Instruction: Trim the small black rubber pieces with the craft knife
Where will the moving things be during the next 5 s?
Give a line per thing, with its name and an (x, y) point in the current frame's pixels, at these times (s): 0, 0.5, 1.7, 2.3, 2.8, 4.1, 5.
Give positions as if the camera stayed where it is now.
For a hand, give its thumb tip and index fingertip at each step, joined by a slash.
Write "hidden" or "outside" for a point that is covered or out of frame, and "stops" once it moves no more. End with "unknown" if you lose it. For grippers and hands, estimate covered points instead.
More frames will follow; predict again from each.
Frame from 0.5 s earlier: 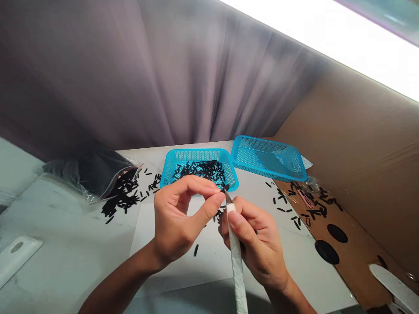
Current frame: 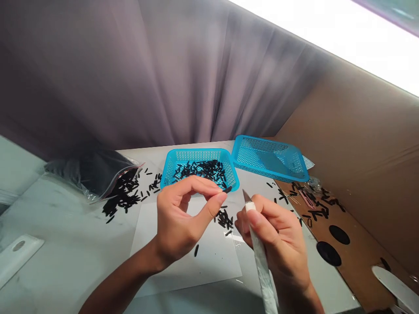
craft knife with white wrapped handle: (260, 255) (249, 259) (242, 258) (219, 252) (210, 246) (276, 244) (261, 234)
small black rubber piece: (227, 190) (229, 191) (230, 196) (216, 179) (212, 176) (211, 182) (206, 180)
left hand: (222, 193)/(223, 200) (224, 196)/(224, 202) (226, 201)/(226, 207) (212, 182)/(220, 178) (209, 176)/(214, 175) (211, 180)/(207, 183) (202, 182)/(202, 185)
right hand: (244, 205)/(247, 233) (232, 210)/(238, 240) (231, 211)/(232, 238) (207, 220)/(206, 214) (210, 222)/(197, 217) (227, 190)/(233, 185) (212, 199)/(219, 204)

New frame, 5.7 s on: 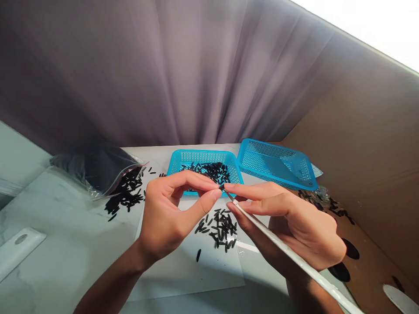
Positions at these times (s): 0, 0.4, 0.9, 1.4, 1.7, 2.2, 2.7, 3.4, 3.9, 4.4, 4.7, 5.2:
craft knife with white wrapped handle: hidden (256, 260) (293, 253) hidden hidden (259, 257) (289, 253) (272, 258) (313, 238) (292, 220) (259, 238) (274, 238)
left hand: (218, 190)/(219, 194) (217, 191)/(222, 196) (213, 189)/(214, 195) (217, 188)/(221, 191) (217, 189)/(221, 192) (223, 187)/(222, 195) (220, 183)/(219, 189) (223, 184)/(222, 190) (219, 182)/(220, 186) (212, 185)/(215, 182) (234, 269)/(244, 223) (230, 232)/(228, 230)
right hand: (232, 204)/(240, 212) (232, 207)/(227, 217) (253, 204)/(247, 210) (238, 214)/(237, 217) (245, 210)/(234, 215) (230, 211)/(229, 223) (243, 204)/(235, 209) (236, 207)/(231, 209) (249, 180)/(255, 186) (246, 179)/(244, 181) (259, 211)/(250, 213) (264, 212)/(256, 210)

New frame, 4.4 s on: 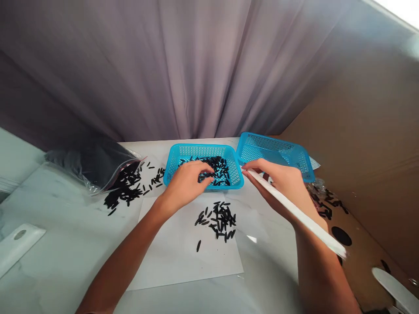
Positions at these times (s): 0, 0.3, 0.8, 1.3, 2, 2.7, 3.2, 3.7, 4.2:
craft knife with white wrapped handle: (293, 209) (257, 228) (272, 228) (269, 222) (269, 222) hidden hidden hidden hidden
bunch of black rubber pieces: (219, 219) (219, 219) (226, 218) (220, 210) (211, 217) stops
small black rubber piece: hidden hidden hidden hidden (206, 191) (216, 180) (221, 183) stops
left hand: (211, 178)/(215, 175) (234, 257)/(243, 214) (230, 223)/(227, 221) (219, 206)/(223, 206) (209, 191)/(211, 190) (214, 180)/(213, 180) (214, 184)/(219, 185) stops
right hand: (245, 172)/(243, 174) (257, 203)/(249, 205) (262, 204)/(255, 202) (223, 194)/(215, 201) (212, 188)/(211, 196) (220, 179)/(218, 185) (226, 185)/(224, 184) stops

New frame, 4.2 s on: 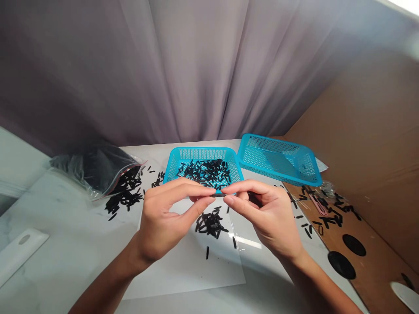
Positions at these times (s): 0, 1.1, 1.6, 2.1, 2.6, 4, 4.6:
small black rubber piece: (219, 194) (218, 196) (220, 196) (219, 196) (219, 194) (216, 184) (216, 185)
left hand: (210, 194)/(214, 195) (208, 193)/(209, 197) (209, 194)/(211, 197) (210, 194)/(212, 199) (209, 193)/(212, 196) (208, 185)/(210, 188) (206, 186)/(209, 189)
right hand: (222, 195)/(220, 195) (222, 199)/(220, 195) (219, 198)/(223, 198) (222, 196)/(223, 197) (222, 195)/(223, 195) (220, 184)/(219, 186) (220, 186)/(219, 188)

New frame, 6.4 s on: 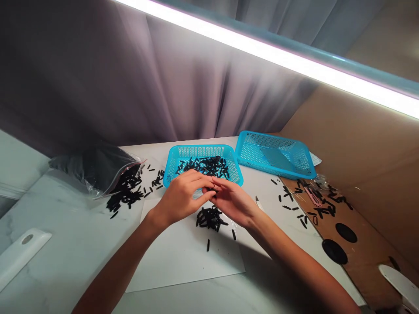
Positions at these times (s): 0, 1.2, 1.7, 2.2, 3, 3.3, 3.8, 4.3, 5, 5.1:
bunch of black rubber pieces: (210, 218) (212, 221) (200, 219) (217, 208) (226, 213) (231, 208) (231, 200) (249, 194) (252, 199) (252, 200)
small black rubber piece: hidden hidden hidden hidden hidden hidden (225, 185) (223, 188) (226, 193) (226, 194)
left hand: (212, 188)/(214, 188) (216, 235)/(213, 206) (191, 202)/(191, 192) unknown
right hand: (212, 177)/(208, 182) (213, 254)/(213, 205) (192, 227)/(194, 212) (207, 200)/(207, 191) (223, 188)/(224, 197) (228, 173)/(231, 192) (223, 176)/(222, 190) (226, 190)/(222, 189) (227, 196)/(226, 191) (227, 197)/(226, 192)

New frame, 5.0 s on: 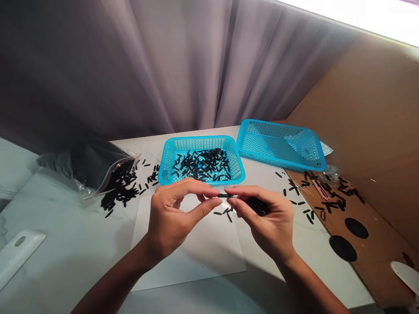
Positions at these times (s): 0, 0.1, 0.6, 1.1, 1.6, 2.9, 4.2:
bunch of black rubber pieces: (257, 206) (257, 207) (257, 205) (258, 206) (257, 205) (244, 193) (259, 208)
small black rubber piece: hidden hidden hidden hidden hidden (214, 186) (224, 198)
left hand: (222, 197)/(219, 196) (221, 197)/(219, 197) (219, 200)/(222, 198) (219, 200)/(218, 197) (220, 200)/(217, 196) (209, 183)/(210, 186) (221, 198)/(220, 202)
right hand: (227, 197)/(225, 192) (227, 199)/(225, 193) (227, 198)/(225, 195) (227, 198)/(225, 196) (225, 198)/(225, 194) (220, 188)/(215, 186) (227, 200)/(226, 196)

